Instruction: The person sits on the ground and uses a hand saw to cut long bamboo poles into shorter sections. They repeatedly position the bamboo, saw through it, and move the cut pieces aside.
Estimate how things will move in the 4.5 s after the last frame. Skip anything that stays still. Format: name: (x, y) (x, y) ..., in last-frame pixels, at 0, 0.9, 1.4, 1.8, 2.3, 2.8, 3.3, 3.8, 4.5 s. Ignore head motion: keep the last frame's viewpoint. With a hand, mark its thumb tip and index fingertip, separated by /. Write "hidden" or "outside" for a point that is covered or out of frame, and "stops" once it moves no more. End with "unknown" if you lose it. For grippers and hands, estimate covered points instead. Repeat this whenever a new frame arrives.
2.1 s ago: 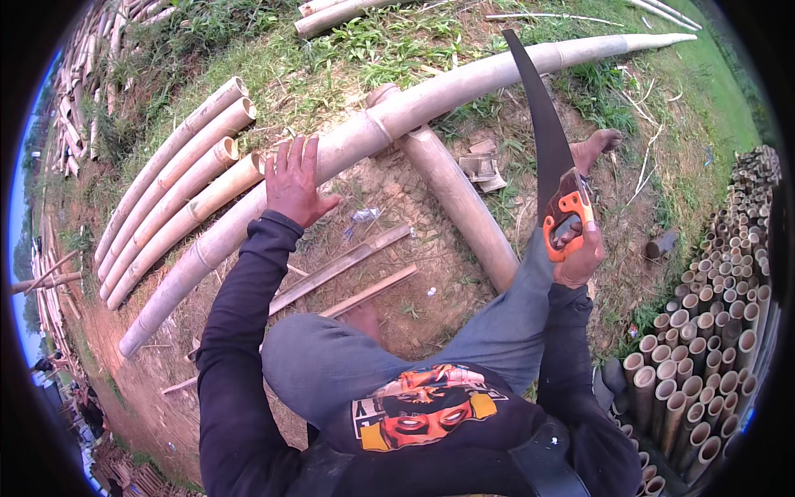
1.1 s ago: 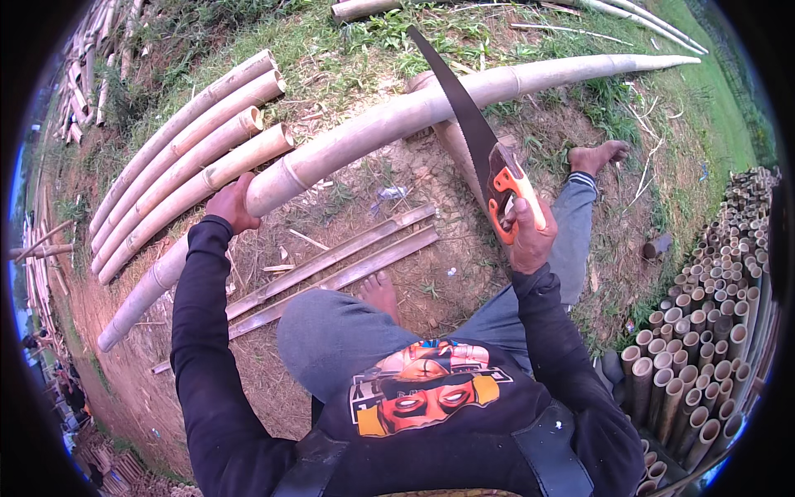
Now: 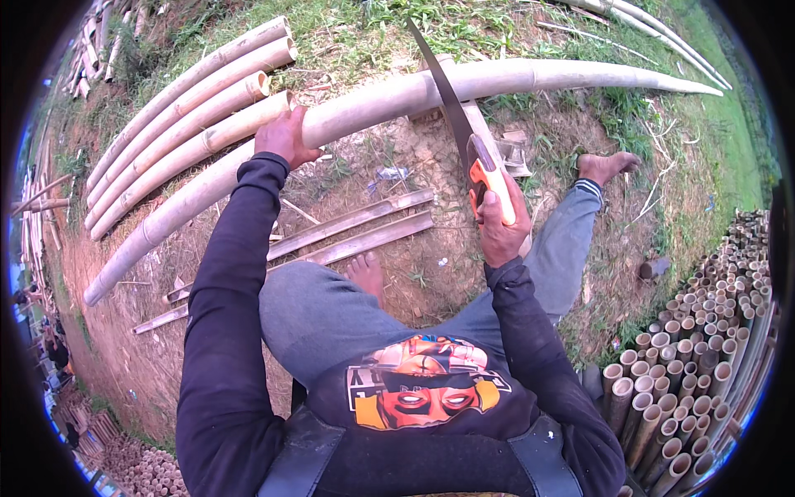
hand saw with orange handle: (465, 134) (483, 190) (477, 169) (445, 80) (439, 72) (439, 73) (447, 92) (465, 133) (442, 71)
right hand: (489, 195)/(498, 173) (507, 251)/(514, 227) (505, 226)/(514, 203) (474, 121)/(476, 107) (467, 105)/(468, 94) (465, 97)/(467, 84) (476, 132)/(482, 117) (498, 178)/(502, 160) (465, 96)/(472, 87)

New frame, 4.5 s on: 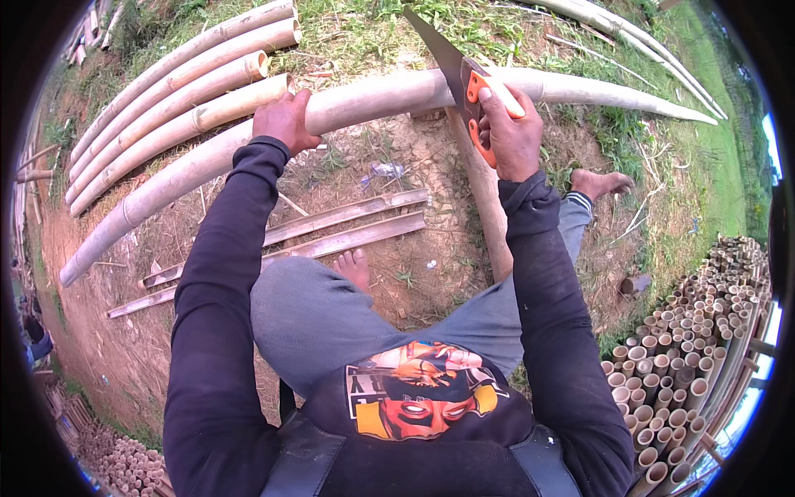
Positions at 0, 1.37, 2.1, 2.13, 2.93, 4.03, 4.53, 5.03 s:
hand saw with orange handle: (457, 72) (468, 98) (463, 97) (469, 120) (481, 165) (480, 174) (488, 193) (484, 192)
right hand: (479, 100)/(485, 92) (488, 151)/(492, 147) (478, 141)/(479, 141) (486, 176)/(488, 172) (498, 218)/(501, 210) (498, 229)/(501, 219) (504, 257)/(509, 245) (501, 259)/(505, 250)

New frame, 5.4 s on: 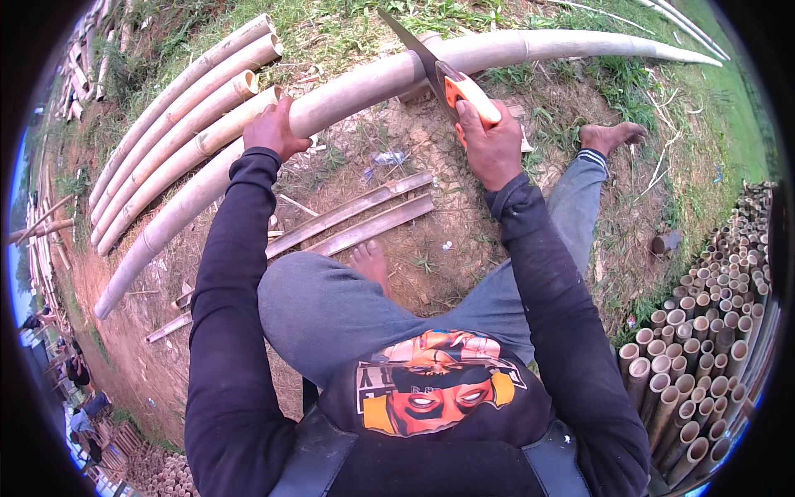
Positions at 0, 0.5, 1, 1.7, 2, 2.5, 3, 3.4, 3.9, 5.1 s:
hand saw with orange handle: (434, 70) (426, 54) (427, 52) (443, 92) (507, 151) (504, 142) (439, 70) (446, 84) (475, 155) (442, 94)
right hand: (468, 119)/(474, 117) (452, 81)/(457, 84) (449, 78)/(457, 79) (473, 140)/(477, 136) (536, 231)/(543, 226) (550, 235)/(549, 226) (471, 118)/(476, 117) (474, 132)/(481, 125) (501, 205)/(504, 196) (476, 132)/(481, 129)

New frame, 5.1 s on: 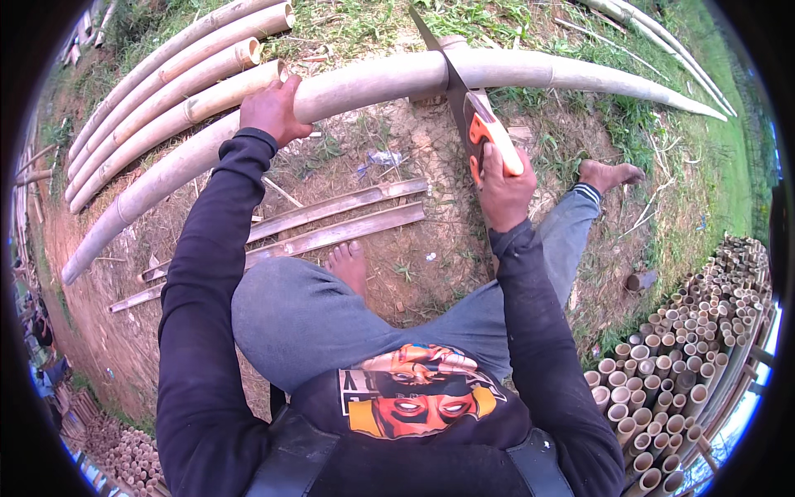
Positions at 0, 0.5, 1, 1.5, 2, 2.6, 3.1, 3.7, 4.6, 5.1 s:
hand saw with orange handle: (462, 106) (473, 137) (483, 177) (487, 190) (488, 195) (479, 186) (476, 188) (473, 178) (467, 152) (456, 170)
long bamboo pole: (410, 75) (406, 75) (401, 75) (414, 72) (422, 72) (425, 72) (425, 73) (428, 74) (434, 74) (566, 74)
right hand: (489, 153)/(494, 150) (500, 193)/(504, 190) (509, 239)/(512, 235) (509, 255)/(513, 247) (500, 254)/(507, 242) (490, 251)/(499, 242) (484, 255)/(493, 247) (481, 240)/(490, 234) (472, 208)/(482, 205) (470, 227)/(473, 219)

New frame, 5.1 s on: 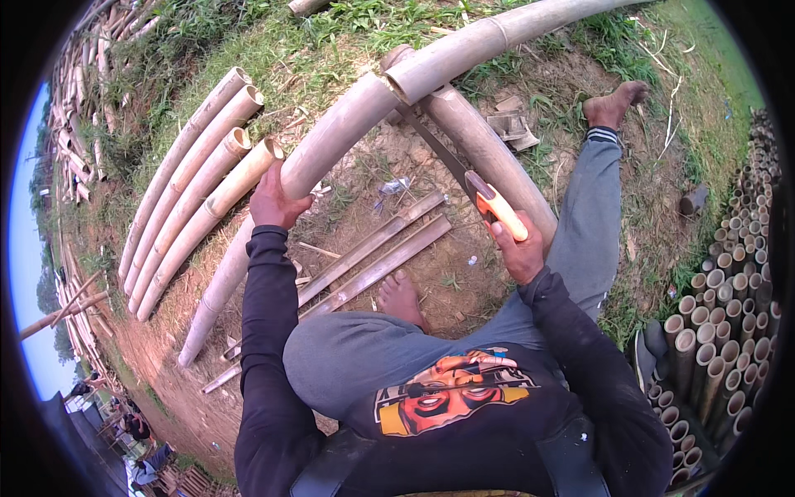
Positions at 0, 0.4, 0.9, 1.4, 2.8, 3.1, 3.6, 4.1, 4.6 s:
hand saw with orange handle: (460, 171) (446, 209) stops
long bamboo pole: (497, 35) (497, 35) (497, 35) (497, 35) (564, 29) (445, 91) (374, 146) (330, 149) (255, 217)
cut bamboo section: (267, 214) (318, 295) (307, 311) (218, 214) (175, 186) stops
split bamboo strip: (338, 298) (338, 298) (338, 298) (338, 298) (338, 298) (338, 298) (338, 298) (338, 298) (314, 316)
left hand: (312, 199)/(286, 163) (375, 295)/(361, 251) (288, 319)/(298, 316) (168, 273)/(176, 270) (365, 173)/(351, 114) (212, 319)/(182, 288) (187, 348)/(186, 315) (173, 335)/(181, 318) (339, 315)/(327, 296)
right hand: (491, 223)/(493, 213) (480, 199)/(480, 184) (508, 215)/(502, 219) (299, 145)/(316, 147) (495, 232)/(492, 228) (523, 60)/(487, 70) (285, 314)/(285, 290) (476, 297)/(482, 275) (442, 251)/(420, 226)

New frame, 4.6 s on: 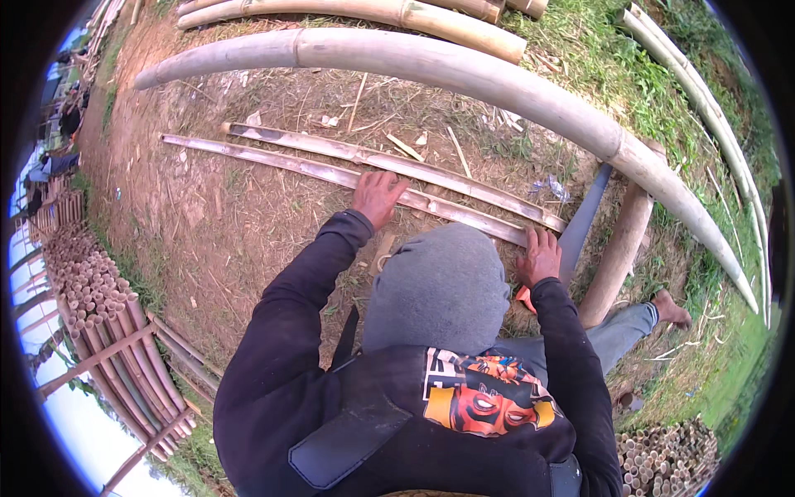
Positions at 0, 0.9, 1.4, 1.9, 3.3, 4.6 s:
hand saw with orange handle: (573, 239) (573, 239) (573, 239) (573, 239) (635, 292) (652, 192)
split bamboo strip: (366, 184) (385, 71) (399, 53) (466, 64) (511, 78) (435, 164)
left hand: (393, 208)/(405, 185) (436, 85)/(445, 85) (481, 89)/(479, 58) (529, 104)/(531, 73) (504, 88)/(508, 60) (450, 183)/(468, 156)
right hand: (520, 258)/(530, 227) (602, 198)/(617, 171) (627, 160)/(640, 134) (614, 152)/(631, 131) (602, 357)/(613, 345) (635, 249)/(645, 237)

